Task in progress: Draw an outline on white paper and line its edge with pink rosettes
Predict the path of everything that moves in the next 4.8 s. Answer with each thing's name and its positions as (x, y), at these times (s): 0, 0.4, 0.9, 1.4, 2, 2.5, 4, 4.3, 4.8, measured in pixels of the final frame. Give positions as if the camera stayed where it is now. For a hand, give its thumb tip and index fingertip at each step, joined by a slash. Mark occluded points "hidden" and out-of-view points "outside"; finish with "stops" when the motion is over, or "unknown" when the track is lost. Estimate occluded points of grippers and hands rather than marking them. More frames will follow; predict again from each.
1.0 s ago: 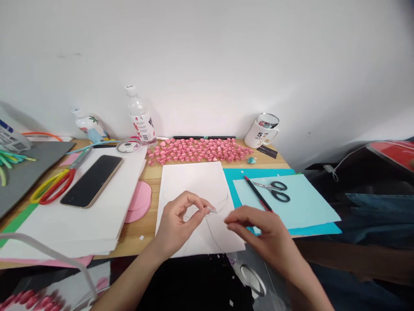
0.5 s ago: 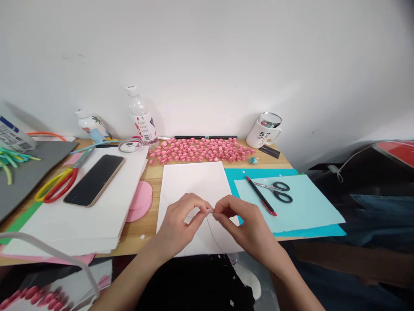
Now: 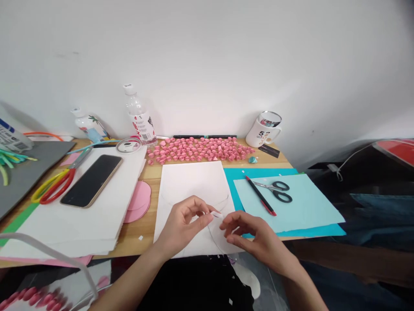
white paper sheet with pencil outline: (196, 203) (196, 203) (196, 203) (196, 203) (196, 203) (196, 203) (196, 209) (193, 209) (194, 212)
small piece of white tape: (217, 214) (219, 213) (230, 197) (229, 199) (227, 202) (227, 201) hidden hidden hidden
left hand: (213, 214)/(206, 216) (218, 215)/(212, 216) (202, 203)/(208, 189) (223, 204)/(227, 209) (221, 207)/(225, 211) (222, 206)/(222, 211) (193, 173)/(194, 178) (164, 163)/(165, 162) (170, 168)/(165, 172)
right hand: (226, 236)/(225, 228) (224, 214)/(224, 220) (238, 199)/(240, 205) (231, 196)/(235, 204) (230, 196)/(230, 200) (231, 196)/(231, 201) (228, 196)/(229, 192) (224, 193)/(227, 182) (232, 202)/(231, 198)

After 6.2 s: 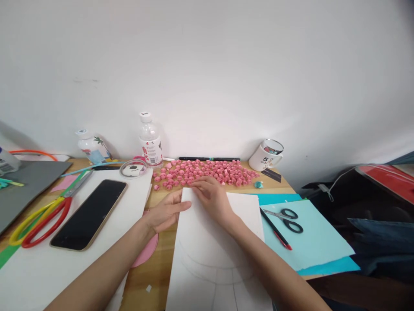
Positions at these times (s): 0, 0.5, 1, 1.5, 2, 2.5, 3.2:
white paper sheet with pencil outline: (221, 255) (218, 238) stops
left hand: (194, 202)/(199, 194) (192, 197)/(192, 188) stops
right hand: (196, 188)/(190, 188) (180, 184)/(179, 192) (182, 187)/(180, 193) (182, 191)/(179, 194) (182, 186)/(181, 191) (184, 185)/(180, 189) (183, 186)/(180, 186)

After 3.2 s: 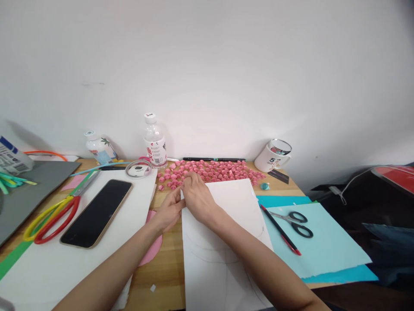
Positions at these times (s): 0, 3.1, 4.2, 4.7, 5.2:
white paper sheet with pencil outline: (225, 240) (205, 252) (209, 245) stops
right hand: (187, 186)/(184, 187) outside unknown

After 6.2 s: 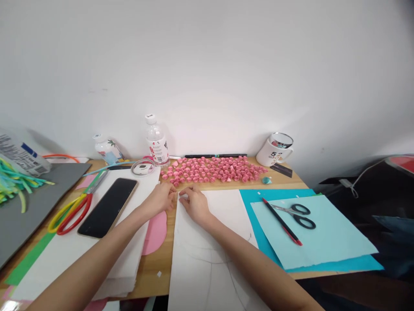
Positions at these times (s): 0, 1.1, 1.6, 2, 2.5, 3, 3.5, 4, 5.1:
white paper sheet with pencil outline: (212, 244) (217, 250) (219, 256) (224, 247) (224, 255) (224, 253) (226, 253) stops
left hand: (174, 197)/(176, 198) (182, 185)/(180, 191) (184, 190)/(179, 197) (182, 187)/(175, 196) (184, 195)/(178, 200) (186, 200)/(183, 201) (186, 192)/(180, 200) (185, 191)/(184, 201) (185, 191)/(183, 201)
right hand: (183, 200)/(180, 196) (183, 204)/(179, 194) (183, 209)/(179, 199) (179, 204)/(179, 200) (178, 209)/(178, 202) (181, 211)/(182, 201) (184, 208)/(182, 211) (184, 199)/(185, 201) (183, 200)/(183, 206)

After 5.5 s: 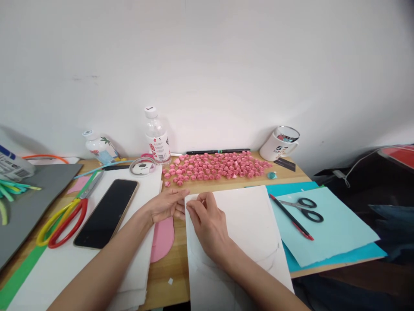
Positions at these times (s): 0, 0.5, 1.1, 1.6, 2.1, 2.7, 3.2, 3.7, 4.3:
right hand: (194, 206)/(190, 209) (195, 225)/(193, 231) (189, 245)/(192, 251) (192, 247)/(192, 252) (195, 264)/(198, 266) (195, 262)/(200, 266) (194, 265)/(199, 266) (198, 261)/(196, 264) (240, 218)/(233, 216)

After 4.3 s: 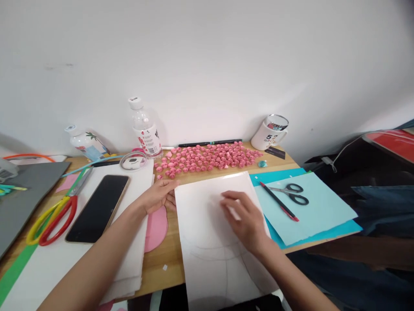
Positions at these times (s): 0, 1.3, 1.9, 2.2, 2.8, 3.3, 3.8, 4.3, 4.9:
right hand: (228, 206)/(221, 204) (249, 173)/(249, 177) (252, 172)/(251, 176) (251, 173)/(250, 176) (251, 172)/(253, 178) (252, 173)/(252, 180) (255, 173)/(251, 181) (252, 172)/(254, 179) (253, 174)/(255, 177)

